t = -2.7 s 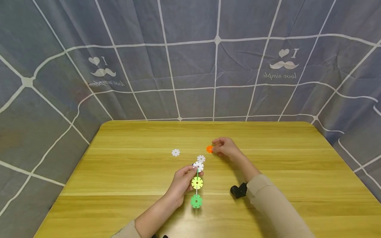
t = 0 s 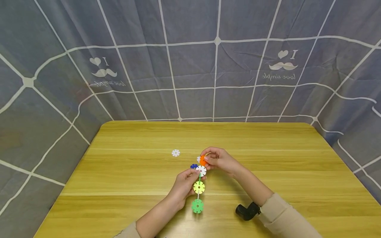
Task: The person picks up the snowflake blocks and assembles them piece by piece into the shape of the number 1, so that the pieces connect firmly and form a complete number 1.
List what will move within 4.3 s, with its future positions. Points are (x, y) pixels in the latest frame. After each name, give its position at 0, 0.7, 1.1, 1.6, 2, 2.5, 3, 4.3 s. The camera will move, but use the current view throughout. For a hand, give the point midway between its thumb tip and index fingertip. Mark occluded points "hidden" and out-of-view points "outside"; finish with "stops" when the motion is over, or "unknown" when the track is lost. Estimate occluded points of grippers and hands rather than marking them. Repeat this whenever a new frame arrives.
green, yellow and white snowflake block chain: (199, 187) (198, 186) (197, 185) (199, 187) (199, 188) (200, 190) (200, 192) (200, 195)
orange snowflake block: (204, 161) (201, 162) (200, 162) (202, 165) (203, 163) (202, 165) (201, 167) (201, 169)

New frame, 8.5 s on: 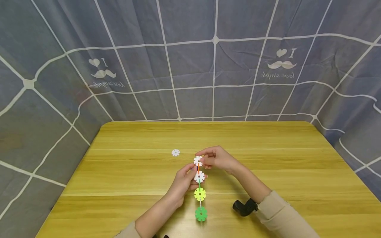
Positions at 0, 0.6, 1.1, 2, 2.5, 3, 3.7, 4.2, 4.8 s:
green, yellow and white snowflake block chain: (200, 194) (199, 195) (197, 196) (183, 195) (181, 194) (181, 193) (185, 194) (188, 196) (189, 197)
orange snowflake block: (198, 169) (197, 170) (197, 171) (182, 170) (180, 169) (181, 169) (185, 169) (188, 170) (190, 172)
white snowflake block: (198, 161) (197, 163) (197, 163) (183, 163) (181, 162) (181, 162) (185, 162) (189, 163) (191, 164)
blue snowflake block: (194, 167) (194, 167) (194, 167) (194, 167) (193, 166) (194, 166) (199, 165) (197, 155) (196, 155)
left hand: (197, 166) (197, 167) (196, 168) (182, 168) (180, 166) (180, 167) (184, 167) (188, 168) (190, 169)
right hand: (197, 158) (196, 160) (195, 161) (193, 163) (189, 167) (191, 169) (195, 163) (196, 153) (194, 153)

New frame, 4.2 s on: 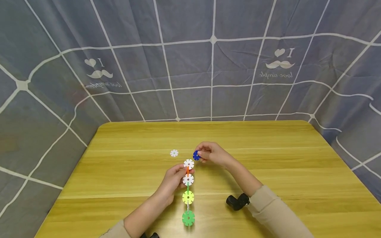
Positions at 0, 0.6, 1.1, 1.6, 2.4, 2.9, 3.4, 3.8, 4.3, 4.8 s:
green, yellow and white snowflake block chain: (188, 197) (189, 199) (190, 201) (189, 202) (189, 202) (190, 200) (190, 201) (196, 203) (198, 204) (194, 203)
orange snowflake block: (188, 171) (189, 173) (192, 175) (192, 175) (192, 175) (192, 174) (192, 174) (194, 176) (194, 177) (191, 177)
white snowflake block: (189, 164) (190, 165) (193, 167) (193, 167) (193, 167) (193, 166) (194, 167) (196, 168) (196, 169) (193, 169)
left hand: (188, 169) (190, 170) (192, 171) (191, 171) (191, 172) (191, 171) (193, 169) (195, 165) (194, 164) (192, 163)

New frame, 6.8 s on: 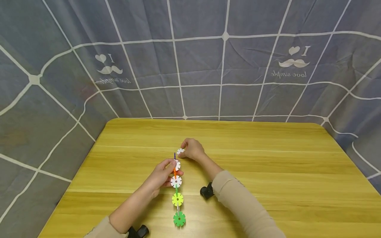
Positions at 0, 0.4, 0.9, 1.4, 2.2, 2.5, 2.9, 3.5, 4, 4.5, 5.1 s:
green, yellow and white snowflake block chain: (177, 199) (178, 200) (181, 200) (189, 199) (193, 201) (194, 202) (195, 204) (199, 200) (205, 197) (207, 194) (200, 180)
orange snowflake block: (175, 173) (177, 173) (180, 173) (188, 172) (195, 173) (197, 175) (199, 176) (200, 172) (202, 170) (202, 168) (193, 157)
white snowflake block: (177, 165) (179, 165) (182, 165) (190, 164) (197, 165) (199, 166) (202, 168) (202, 165) (202, 162) (202, 160) (192, 150)
blue snowflake block: (175, 156) (177, 156) (180, 156) (188, 155) (196, 156) (198, 158) (201, 159) (200, 156) (202, 154) (201, 152) (190, 142)
white snowflake block: (181, 151) (183, 152) (188, 151) (194, 147) (198, 148) (200, 150) (201, 153) (200, 150) (202, 147) (201, 145) (190, 135)
left hand: (175, 163) (177, 163) (181, 162) (190, 161) (197, 162) (200, 163) (202, 164) (201, 160) (197, 156) (196, 155) (187, 145)
right hand: (178, 153) (181, 152) (185, 149) (192, 145) (197, 146) (198, 148) (198, 150) (198, 146) (200, 145) (201, 143) (204, 152)

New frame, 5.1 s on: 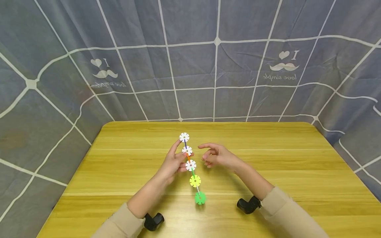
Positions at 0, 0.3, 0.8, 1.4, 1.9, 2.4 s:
green, yellow and white snowflake block chain: (195, 180) (192, 175) (194, 170) (197, 160) (198, 161) (198, 163)
orange snowflake block: (189, 158) (184, 154) (188, 149) (195, 140) (197, 143) (197, 146)
white snowflake block: (187, 151) (183, 147) (186, 143) (195, 134) (197, 138) (197, 141)
blue snowflake block: (186, 143) (181, 140) (185, 137) (194, 128) (196, 132) (196, 136)
white snowflake block: (185, 137) (179, 133) (183, 130) (193, 122) (196, 126) (196, 130)
left hand: (182, 147) (178, 143) (181, 138) (190, 130) (193, 133) (193, 138)
right hand: (199, 153) (197, 166) (195, 167) (198, 158) (200, 160) (200, 162)

